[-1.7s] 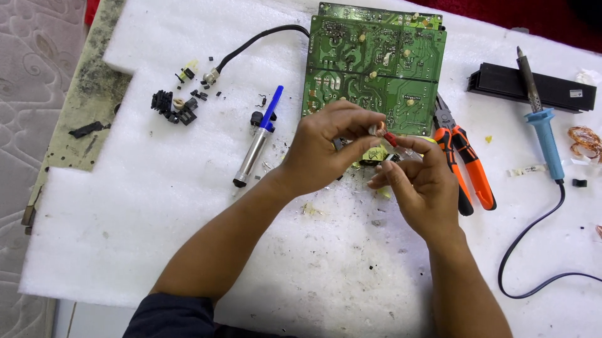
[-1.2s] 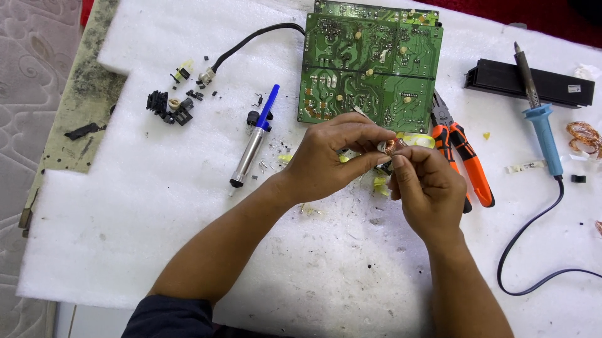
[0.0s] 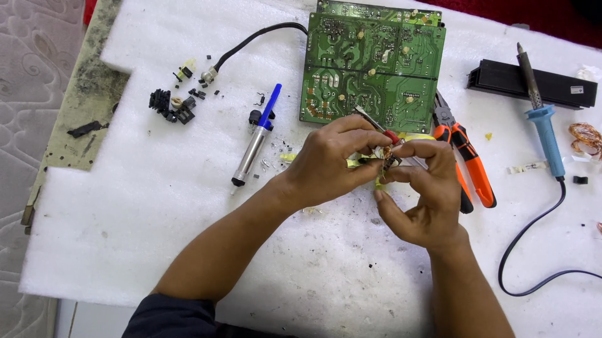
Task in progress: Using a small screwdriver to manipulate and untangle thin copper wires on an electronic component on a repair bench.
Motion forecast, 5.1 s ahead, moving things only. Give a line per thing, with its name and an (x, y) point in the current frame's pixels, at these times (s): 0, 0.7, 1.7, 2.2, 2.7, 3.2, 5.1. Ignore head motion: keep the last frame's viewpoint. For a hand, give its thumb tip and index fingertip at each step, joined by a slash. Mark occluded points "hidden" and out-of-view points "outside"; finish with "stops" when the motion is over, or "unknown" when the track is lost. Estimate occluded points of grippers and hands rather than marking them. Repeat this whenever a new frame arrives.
small white toroid coil with copper wire: (383, 152) (284, 56) (384, 124) (368, 106) (391, 126) (386, 127) (385, 128)
left hand: (384, 158)/(392, 143) (287, 64)/(288, 53) (384, 133)/(385, 118) (371, 126)/(378, 109) (390, 139)/(397, 122) (383, 136)/(391, 116) (381, 142)/(388, 118)
right hand: (374, 187)/(388, 180) (385, 178)/(391, 195) (398, 197)/(406, 172) unknown

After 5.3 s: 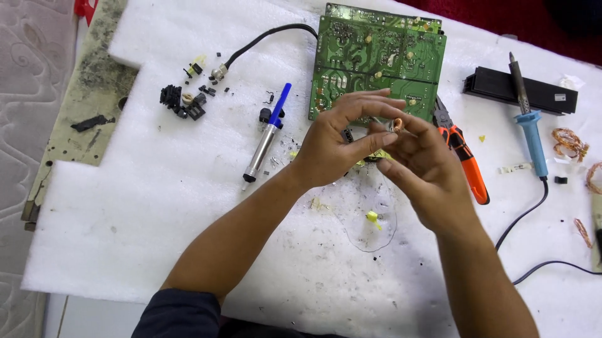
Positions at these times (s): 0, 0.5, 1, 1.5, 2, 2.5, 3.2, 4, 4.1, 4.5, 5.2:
small white toroid coil with copper wire: (394, 125) (393, 126) (391, 134) (381, 119) (388, 132) (384, 129) (381, 130) (346, 87) (368, 107) (388, 135) (387, 133)
left hand: (392, 135)/(397, 116) (390, 135)/(392, 113) (387, 141)/(395, 122) (382, 132)/(389, 105) (389, 139)/(397, 118) (385, 133)/(391, 117) (382, 132)/(388, 121) (347, 94)/(351, 75) (367, 112)/(374, 93) (393, 142)/(400, 120) (390, 137)/(396, 118)
right hand: (390, 164)/(400, 122) (395, 140)/(395, 137) (395, 139)/(393, 139) (394, 132)/(392, 132) (391, 140)/(391, 138) (389, 139)/(399, 126) (386, 163)/(394, 170) (404, 146)/(408, 124) (395, 147)/(404, 112) (394, 143)/(391, 141) (390, 140)/(395, 138)

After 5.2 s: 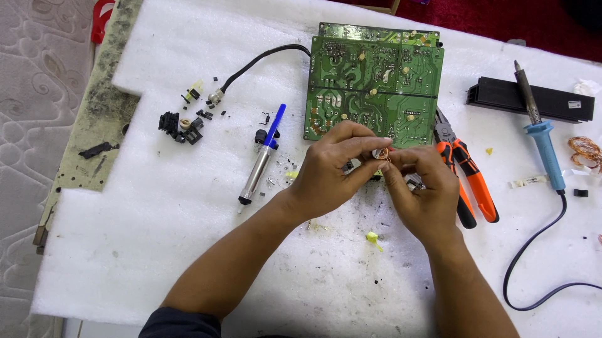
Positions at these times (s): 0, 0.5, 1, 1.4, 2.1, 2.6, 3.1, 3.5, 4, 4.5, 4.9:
small white toroid coil with copper wire: (380, 154) (368, 143) (297, 79) (365, 134) (369, 141) (380, 157) (308, 90) (298, 78) (375, 147) (371, 141) (378, 153)
left hand: (383, 159)/(387, 140) (367, 144)/(373, 131) (302, 89)/(295, 70) (366, 141)/(370, 120) (374, 152)/(379, 131) (382, 158)/(387, 146) (316, 98)/(311, 80) (305, 88)/(299, 69) (377, 155)/(381, 131) (373, 152)/(376, 129) (381, 160)/(384, 142)
right hand: (385, 160)/(389, 158) (364, 199)/(372, 199) (354, 240)/(358, 243) (380, 169)/(391, 139) (381, 168)/(379, 166) (372, 187)/(379, 178) (353, 237)/(365, 234) (345, 226)/(360, 226) (379, 167)/(377, 163) (378, 169)/(380, 163) (387, 164)/(396, 150)

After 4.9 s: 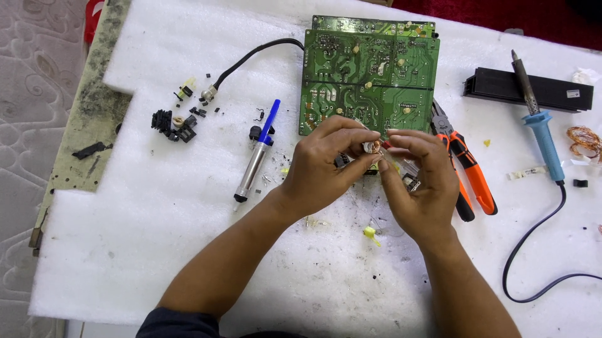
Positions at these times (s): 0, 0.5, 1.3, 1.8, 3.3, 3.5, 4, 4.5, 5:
small white toroid coil with copper wire: (372, 146) (349, 121) (322, 94) (370, 144) (333, 113) (335, 113) (287, 76) (285, 66) (373, 145)
left hand: (375, 153)/(378, 135) (349, 128)/(353, 110) (326, 107)/(321, 91) (371, 155)/(374, 135) (337, 120)/(337, 103) (334, 115)/(334, 101) (294, 83)/(283, 64) (286, 81)/(285, 64) (377, 156)/(377, 133)
right hand: (381, 157)/(390, 143) (350, 220)/(346, 193) (358, 204)/(347, 211) (382, 161)/(380, 160) (351, 205)/(353, 162) (349, 216)/(337, 208) (364, 228)/(336, 211) (407, 174)/(402, 178) (384, 163)/(387, 156)

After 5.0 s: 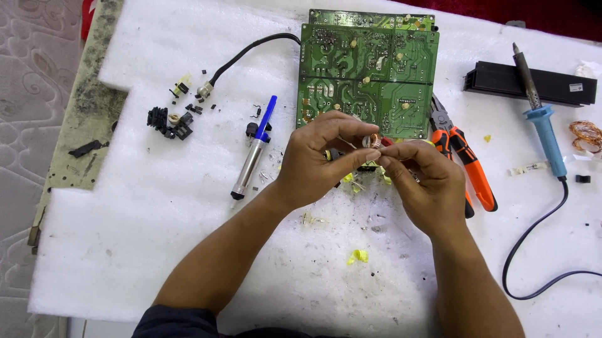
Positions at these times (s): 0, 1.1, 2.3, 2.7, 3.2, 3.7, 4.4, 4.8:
small white toroid coil with copper wire: (372, 142) (366, 140) (280, 73) (276, 67) (284, 70) (373, 141) (380, 151) (371, 147)
left hand: (375, 153)/(375, 130) (370, 145)/(371, 130) (292, 78)/(280, 60) (284, 74)/(275, 57) (292, 80)/(288, 63) (378, 155)/(375, 129) (383, 155)/(385, 136) (372, 150)/(375, 135)
right hand: (383, 160)/(385, 153) (360, 186)/(373, 182) (372, 208)/(390, 217) (409, 216)/(397, 192) (408, 175)/(414, 184) (389, 160)/(392, 154) (389, 154)/(390, 147) (356, 186)/(369, 182)

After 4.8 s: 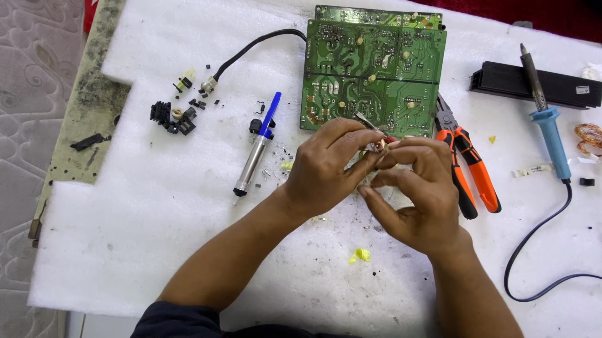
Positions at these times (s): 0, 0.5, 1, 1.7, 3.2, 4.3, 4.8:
small white toroid coil with copper wire: (376, 146) (282, 70) (259, 59) (382, 139) (349, 115) (374, 133) (382, 137)
left hand: (377, 149)/(380, 135) (295, 75)/(281, 62) (275, 66)/(262, 54) (381, 152)/(385, 126) (350, 118)/(347, 105) (374, 141)/(375, 116) (381, 151)/(381, 124)
right hand: (360, 186)/(373, 182) (357, 225)/(365, 229) (425, 170)/(431, 138) (386, 153)/(391, 140) (373, 198)/(381, 195) (391, 169)/(398, 137) (384, 169)/(395, 147)

